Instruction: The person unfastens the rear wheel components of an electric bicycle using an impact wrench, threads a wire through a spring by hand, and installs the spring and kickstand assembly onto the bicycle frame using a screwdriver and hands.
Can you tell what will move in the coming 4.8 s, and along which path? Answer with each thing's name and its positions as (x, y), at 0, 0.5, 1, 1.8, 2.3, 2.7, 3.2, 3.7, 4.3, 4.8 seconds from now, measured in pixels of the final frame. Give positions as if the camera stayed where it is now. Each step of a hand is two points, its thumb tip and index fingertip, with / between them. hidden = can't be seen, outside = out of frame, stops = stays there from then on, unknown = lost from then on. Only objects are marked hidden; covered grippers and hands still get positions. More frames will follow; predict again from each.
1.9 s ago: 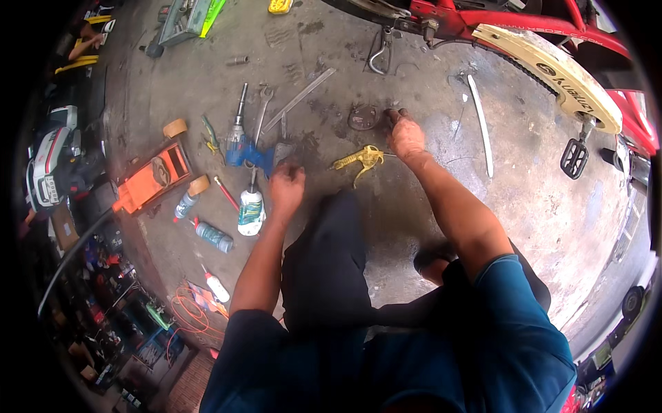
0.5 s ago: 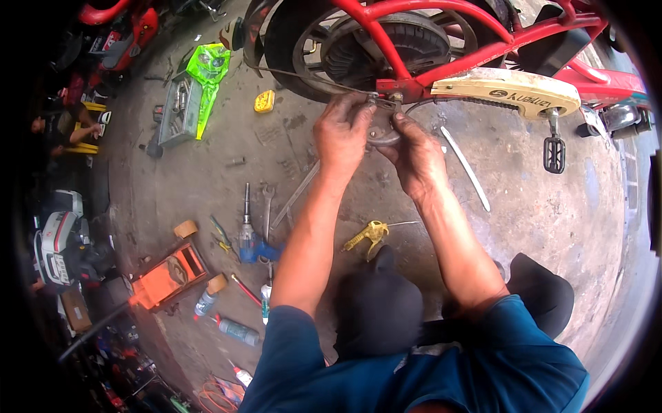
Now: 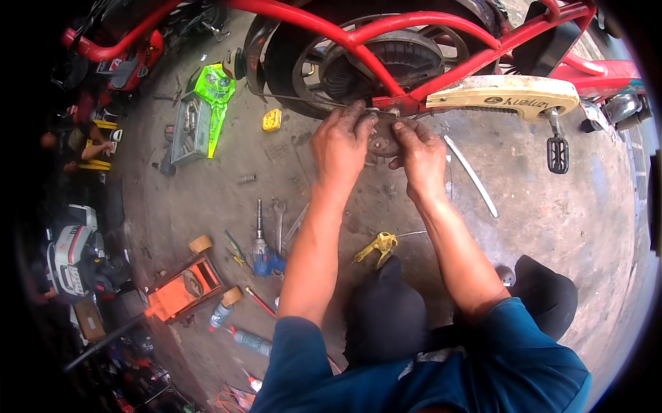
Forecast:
left hand: (371, 118)/(360, 104) (372, 117)/(365, 106) (360, 120)/(353, 118) (357, 128)/(350, 128) (372, 117)/(357, 109) (331, 107)/(323, 110) (323, 107)/(311, 108) (344, 101)/(334, 102) (416, 106)/(408, 102) (369, 116)/(356, 116)
right hand: (400, 124)/(393, 123) (402, 119)/(396, 118) (396, 119)/(388, 118) (376, 128)/(372, 126) (364, 113)/(356, 111) (369, 110)/(362, 105) (372, 108)/(365, 106) (348, 98)/(348, 107) (354, 103)/(350, 112) (398, 112)/(394, 117)

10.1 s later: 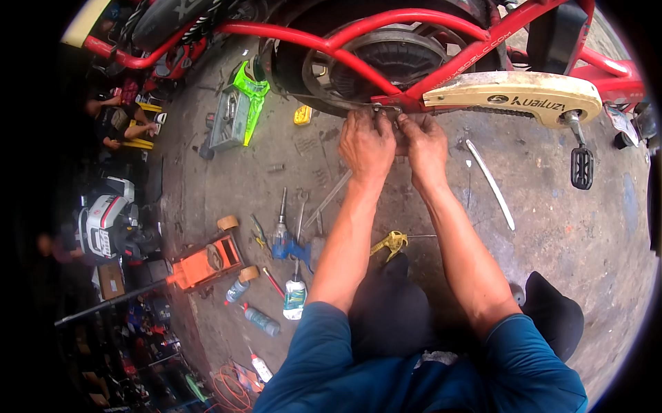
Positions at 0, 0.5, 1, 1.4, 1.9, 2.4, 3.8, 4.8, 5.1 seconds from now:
round metal cover plate: (400, 136) (398, 137) (387, 131) (388, 128) (390, 128) (395, 130) (399, 130) stops
left hand: (382, 113)/(374, 113) (380, 114)/(374, 117) (349, 112)/(345, 115) (367, 125)/(362, 126) (372, 119)/(367, 117) (378, 118)/(374, 114) stops

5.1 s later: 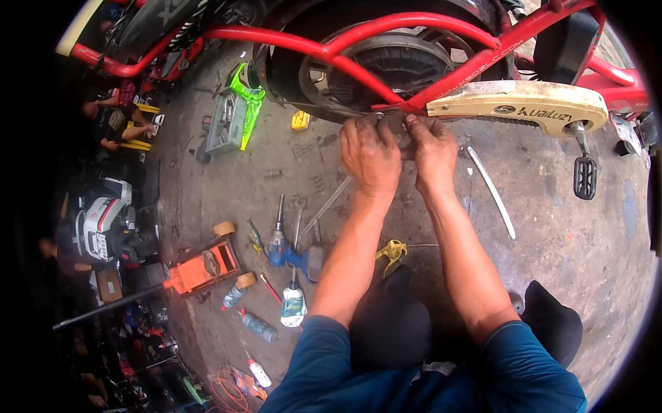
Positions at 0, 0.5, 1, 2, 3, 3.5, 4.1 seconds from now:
left hand: (382, 123)/(374, 118) (382, 121)/(375, 120) (380, 121)/(373, 121) (380, 120)/(373, 119) (380, 123)/(375, 123) (382, 125)/(377, 122) (393, 111)/(385, 100)
right hand: (412, 116)/(409, 121) (413, 116)/(410, 120) (413, 115)/(410, 119) (411, 117)/(406, 122) (410, 112)/(406, 118) (415, 113)/(411, 119) (418, 107)/(415, 108)

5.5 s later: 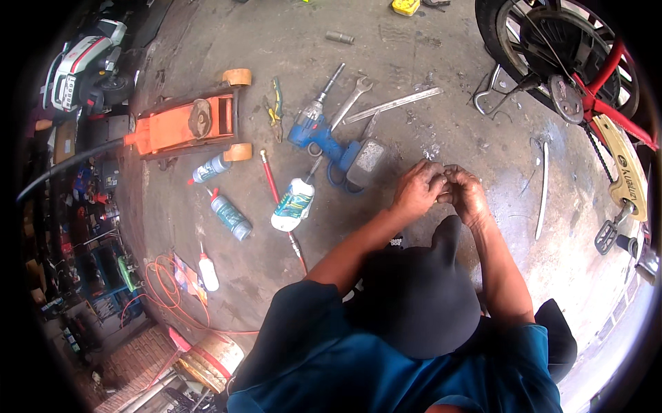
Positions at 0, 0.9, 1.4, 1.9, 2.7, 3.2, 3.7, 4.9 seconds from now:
blue cordless impact wrench: (317, 134) (311, 133) (382, 139) (409, 165) (491, 172) (494, 179) (496, 175) (507, 180)
left hand: (442, 177)/(441, 170) (335, 140)/(329, 137) (415, 181)/(420, 145) (431, 202)/(433, 194) (491, 176)/(498, 162) (494, 180)/(499, 170) (495, 190)/(502, 172) (502, 194)/(503, 179)
right hand: (451, 174)/(442, 172) (495, 128)/(484, 125) (559, 109)/(546, 96) (557, 113)/(545, 103) (566, 91)/(562, 83) (571, 108)/(569, 101) (567, 101)/(561, 100) (569, 118)/(548, 109)

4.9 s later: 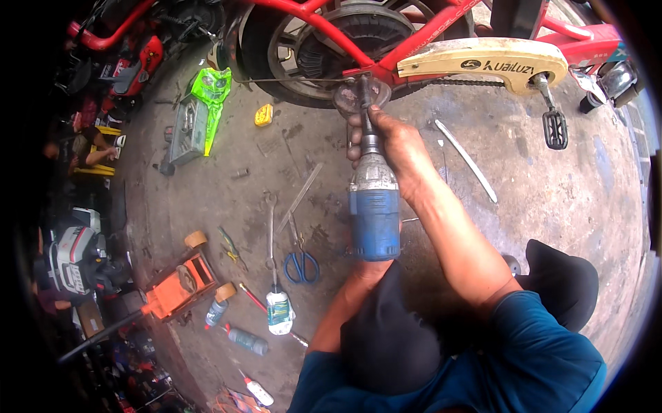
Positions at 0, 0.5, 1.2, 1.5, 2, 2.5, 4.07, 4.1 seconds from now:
blue cordless impact wrench: (373, 204) (383, 204) (364, 203) (353, 208) (377, 207) (378, 203) (365, 205) (366, 205)
left hand: (393, 212)/(383, 201) (402, 214)/(394, 204) (392, 203)/(376, 196) (380, 206)/(365, 199) (402, 229)/(398, 224) (401, 215)/(398, 216) (393, 208)/(387, 207) (394, 207)/(389, 207)
right hand: (377, 107)/(354, 122) (379, 106)/(355, 121) (367, 109)/(352, 122) (363, 108)/(345, 122) (377, 110)/(353, 124) (373, 101)/(347, 116) (364, 106)/(338, 123) (364, 105)/(339, 122)

